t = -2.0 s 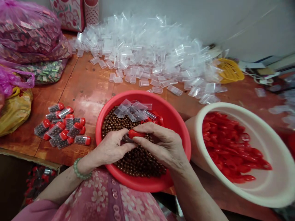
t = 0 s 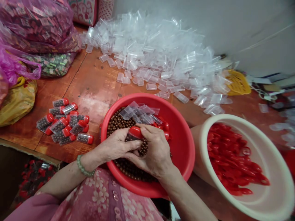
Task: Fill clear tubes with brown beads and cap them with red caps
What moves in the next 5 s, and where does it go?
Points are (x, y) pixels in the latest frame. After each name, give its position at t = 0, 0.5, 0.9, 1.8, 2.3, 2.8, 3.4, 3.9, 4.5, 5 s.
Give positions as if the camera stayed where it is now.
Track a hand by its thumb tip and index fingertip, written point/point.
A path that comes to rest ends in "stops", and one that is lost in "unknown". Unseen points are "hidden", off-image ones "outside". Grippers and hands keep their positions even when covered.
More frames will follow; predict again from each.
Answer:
clear plastic tube: (132, 138) (131, 147) hidden hidden hidden hidden hidden hidden hidden hidden
clear plastic tube: hidden hidden hidden (126, 118) (120, 140) (130, 132) hidden hidden (132, 137) (122, 125)
left hand: (149, 145)/(142, 145) (134, 125)/(140, 145) (127, 143)/(137, 150) unknown
right hand: (124, 149)/(137, 129) (124, 148)/(130, 138) (125, 161)/(121, 164) (128, 117)/(126, 114) (118, 142)/(121, 144) (126, 134)/(123, 132) (122, 140)/(120, 143) (123, 155)/(115, 149) (137, 144)/(129, 134) (110, 149)/(106, 137)

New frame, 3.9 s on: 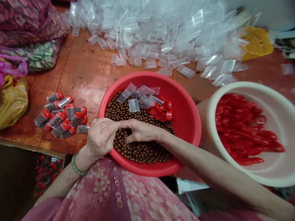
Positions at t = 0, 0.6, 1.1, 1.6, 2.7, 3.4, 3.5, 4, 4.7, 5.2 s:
clear plastic tube: hidden (129, 122) (116, 111) (127, 115) (127, 121) (135, 119) (137, 123) (133, 117) (126, 116) (127, 119)
red cap: hidden hidden hidden hidden (152, 109) (149, 110) (150, 111) (153, 118) (139, 121) (162, 110)
left hand: (115, 130)/(122, 125) (129, 127)/(132, 109) (123, 113)/(120, 103) (129, 119)/(127, 110) (134, 126)/(132, 116) (145, 127)/(143, 122) (146, 127)/(144, 121) (149, 124)/(145, 117) (140, 121)/(138, 114) (138, 125)/(143, 118)
right hand: (123, 141)/(115, 136) (134, 128)/(126, 119) (108, 137)/(103, 126) (123, 152)/(118, 150) (156, 113)/(154, 111) (158, 113)/(155, 110) (161, 113)/(158, 112) (167, 114)/(169, 112) (147, 125)/(136, 109) (157, 114)/(162, 105)

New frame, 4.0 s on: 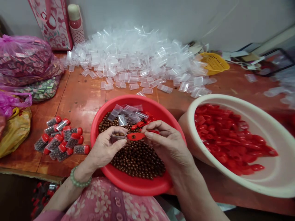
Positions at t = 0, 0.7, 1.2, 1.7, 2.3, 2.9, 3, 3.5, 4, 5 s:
clear plastic tube: (118, 137) (114, 135) (114, 138) (123, 142) (116, 139) (116, 139) (114, 140) (111, 136) (111, 138) (100, 149)
red cap: (135, 136) (125, 139) (138, 130) (132, 131) (117, 132) (116, 132) (115, 132) (112, 131) (112, 132) (102, 140)
left hand: (130, 142)/(129, 136) (125, 139)/(124, 133) (122, 143)/(127, 136) (132, 150)/(139, 139) (126, 146)/(129, 146) (127, 147)/(126, 145) (125, 145)/(125, 144) (119, 139)/(124, 140) (117, 138)/(120, 146) (102, 132)/(109, 137)
right hand: (144, 133)/(147, 130) (133, 143)/(119, 130) (135, 133)/(138, 125) (132, 135)/(135, 127) (120, 137)/(117, 133) (119, 136)/(117, 133) (118, 138)/(115, 132) (108, 148)/(109, 126) (108, 147)/(108, 127) (111, 150)/(106, 126)

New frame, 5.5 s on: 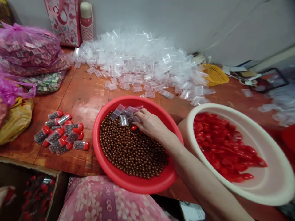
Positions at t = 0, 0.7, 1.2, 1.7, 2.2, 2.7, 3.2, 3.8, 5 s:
clear plastic tube: (134, 118) (125, 138) (117, 156) (128, 148) (118, 134) (119, 131) (119, 132) (118, 132) (121, 132)
right hand: (135, 122)/(133, 118) (120, 138)/(117, 140) (115, 150)/(116, 152) (115, 143)/(117, 144) (124, 147)/(121, 149) (134, 127)/(131, 127) (144, 116)/(139, 112) (143, 125)/(142, 120) (137, 127)/(134, 120)

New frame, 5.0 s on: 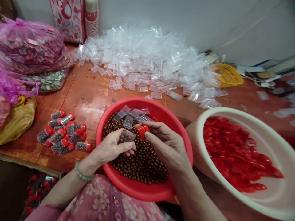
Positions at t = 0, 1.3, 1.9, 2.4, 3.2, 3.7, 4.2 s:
clear plastic tube: (127, 137) (130, 145) (130, 143) (128, 139) (124, 143) (132, 151) (144, 161)
red cap: (143, 131) (136, 136) (135, 134) (130, 132) (127, 135) (136, 142) (147, 151)
left hand: (139, 144)/(134, 140) (140, 155)/(138, 150) (140, 152)/(135, 150) (138, 146)/(136, 143) (131, 143)/(133, 147) unknown
right hand: (145, 133)/(142, 124) (141, 138)/(135, 130) (139, 137)/(135, 132) (134, 134)/(133, 131) (120, 149)/(126, 132) unknown

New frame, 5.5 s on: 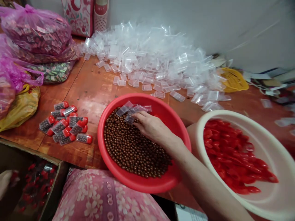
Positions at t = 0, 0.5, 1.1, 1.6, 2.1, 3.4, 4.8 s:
clear plastic tube: (130, 117) (128, 117) (116, 138) (129, 136) (132, 128) (132, 131) (127, 126)
red cap: hidden hidden hidden hidden hidden (151, 121) (143, 127)
right hand: (136, 122)/(130, 119) (130, 124)/(128, 125) (118, 144)/(111, 136) (131, 145)/(121, 131) (152, 136)/(148, 122) (153, 127)/(147, 117) (149, 131)/(145, 129)

